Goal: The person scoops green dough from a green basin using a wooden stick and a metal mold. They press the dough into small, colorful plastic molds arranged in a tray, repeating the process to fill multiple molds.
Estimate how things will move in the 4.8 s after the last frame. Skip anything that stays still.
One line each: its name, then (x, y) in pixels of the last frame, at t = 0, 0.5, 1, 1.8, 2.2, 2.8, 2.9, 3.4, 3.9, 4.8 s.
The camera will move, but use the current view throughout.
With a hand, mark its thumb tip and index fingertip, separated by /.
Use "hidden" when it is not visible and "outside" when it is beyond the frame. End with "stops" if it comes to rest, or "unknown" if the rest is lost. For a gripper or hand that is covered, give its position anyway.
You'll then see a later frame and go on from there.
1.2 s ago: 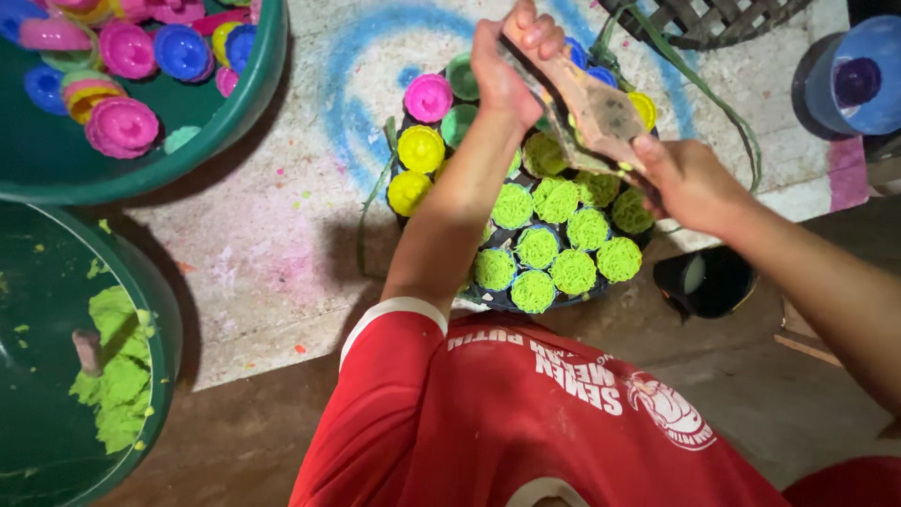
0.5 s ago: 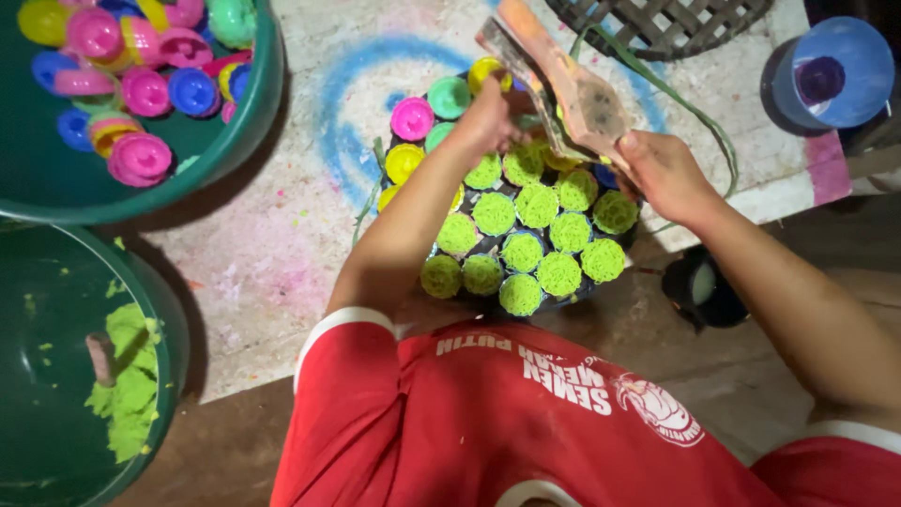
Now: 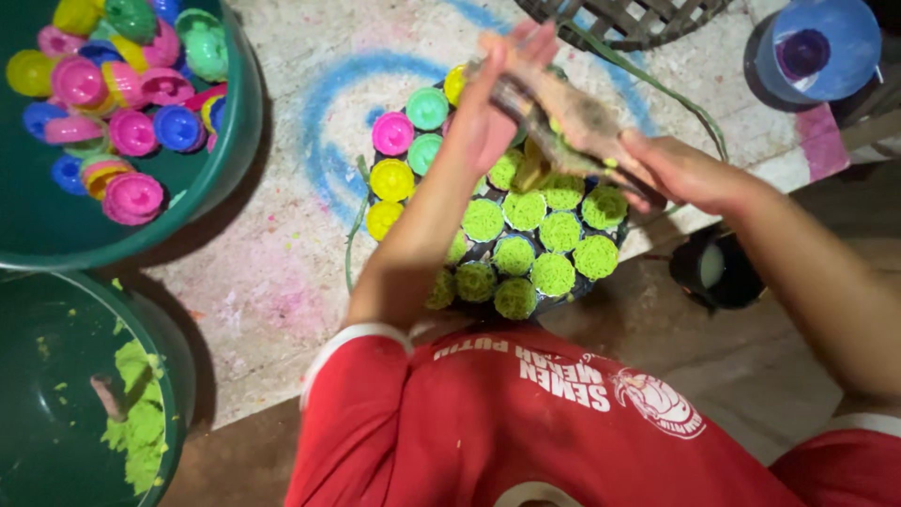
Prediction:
wooden dough press with metal cylinder: (570, 124) (557, 126) (566, 128) (621, 74) (603, 184) outside outside outside outside outside
wooden stick: (108, 397) (108, 397) (108, 397) (108, 397) (108, 397) (108, 397) (108, 397) (108, 397) (110, 432) outside
left hand: (492, 64)/(523, 43) (479, 43)/(490, 71) (493, 50)/(498, 75) (542, 147)/(524, 94) (592, 208)/(620, 154) outside outside outside outside outside
right hand: (634, 129)/(629, 191) (603, 140)/(612, 168) (608, 140)/(616, 163) (661, 123)/(644, 154) (680, 240)/(690, 222) outside outside outside (145, 430)/(129, 416) outside

